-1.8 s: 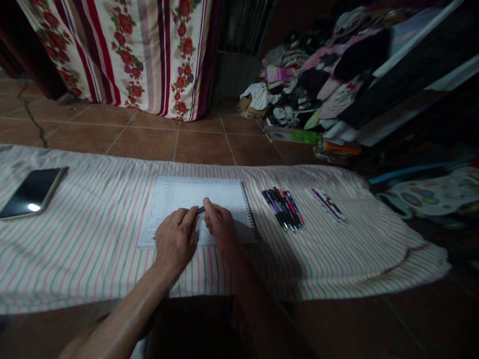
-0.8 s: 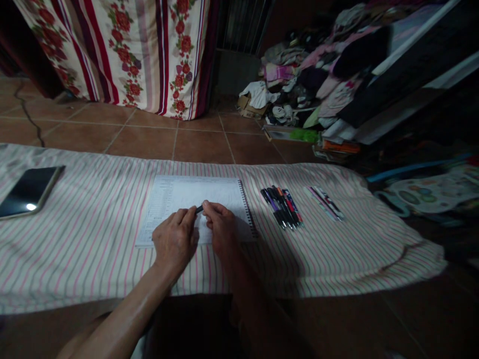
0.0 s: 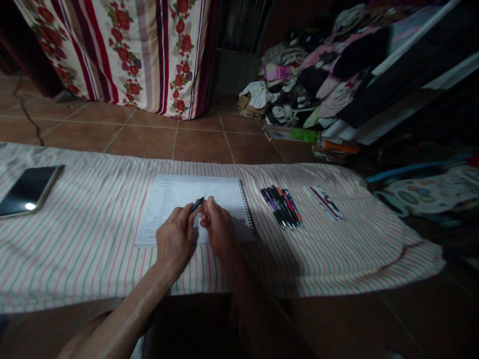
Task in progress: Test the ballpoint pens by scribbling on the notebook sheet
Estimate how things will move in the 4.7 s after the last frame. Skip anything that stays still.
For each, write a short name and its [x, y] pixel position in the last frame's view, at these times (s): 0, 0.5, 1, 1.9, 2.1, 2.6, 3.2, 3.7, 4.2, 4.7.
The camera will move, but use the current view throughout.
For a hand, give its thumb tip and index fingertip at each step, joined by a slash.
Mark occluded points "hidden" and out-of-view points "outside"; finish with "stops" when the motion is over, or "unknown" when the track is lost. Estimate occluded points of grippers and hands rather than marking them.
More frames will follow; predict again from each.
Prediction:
left hand: [193, 214]/[195, 205] [192, 216]/[191, 205] [193, 217]/[195, 210] [195, 217]/[199, 216] stops
right hand: [210, 195]/[199, 208] [203, 201]/[199, 199] [208, 199]/[205, 195] [208, 200]/[210, 198] [207, 201]/[208, 203] [208, 199]/[211, 197] [208, 201]/[216, 190] [209, 200]/[220, 189] [211, 199]/[220, 188] [214, 197]/[216, 191]

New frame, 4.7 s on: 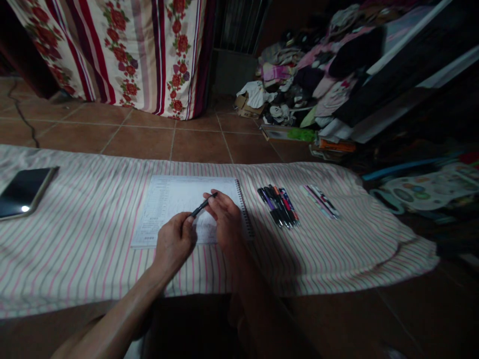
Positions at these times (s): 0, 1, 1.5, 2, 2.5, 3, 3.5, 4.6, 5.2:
black ballpoint pen: [195, 211] [194, 215] [192, 214] [190, 214] [188, 212] [187, 212] [187, 212] [182, 215] [178, 216]
black pen grip section: hidden [213, 201] [214, 201] [217, 200] [221, 199] [222, 199] [224, 203] [214, 203] [204, 207]
left hand: [190, 218]/[194, 219] [192, 220]/[195, 214] [189, 219]/[192, 213] [187, 218]/[190, 213] [184, 217]/[187, 212] [182, 217]/[186, 210] [185, 218]/[188, 209] [203, 218]/[203, 208] [202, 214]/[205, 205]
right hand: [210, 197]/[212, 191] [221, 195]/[221, 190] [222, 196]/[222, 191] [224, 196]/[224, 192] [229, 196]/[230, 191] [229, 194]/[230, 190] [226, 195]/[227, 193] [220, 201]/[219, 197] [204, 204]/[202, 201]

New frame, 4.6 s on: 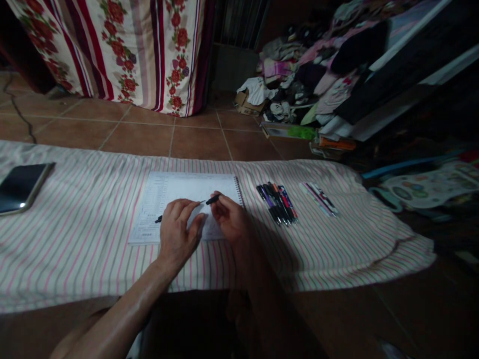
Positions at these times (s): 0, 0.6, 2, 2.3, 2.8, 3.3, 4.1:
black pen grip section: [213, 199] [202, 204] [204, 198] [206, 196] [206, 199] [213, 194] [222, 193]
left hand: [201, 214]/[201, 204] [200, 211]/[203, 202] [196, 208]/[195, 203] [200, 209]/[199, 209] [203, 211]/[201, 212] [199, 209]/[201, 211] [179, 208]/[182, 204]
right hand: [219, 197]/[218, 193] [202, 201]/[200, 198] [212, 194]/[212, 197] [216, 191]/[214, 195] [216, 194]/[212, 194] [223, 190]/[223, 192] [226, 195]/[230, 192]

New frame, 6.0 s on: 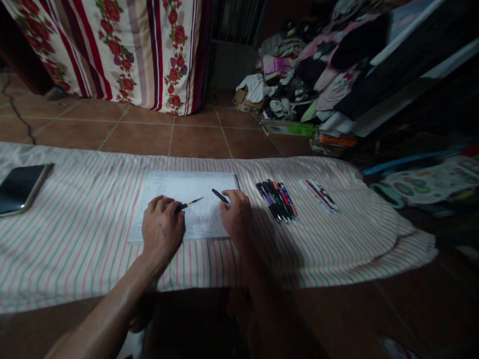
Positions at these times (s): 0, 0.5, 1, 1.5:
right hand: [224, 202]/[222, 194] [223, 194]/[219, 188] [209, 195]/[205, 194] [197, 201]/[196, 209]

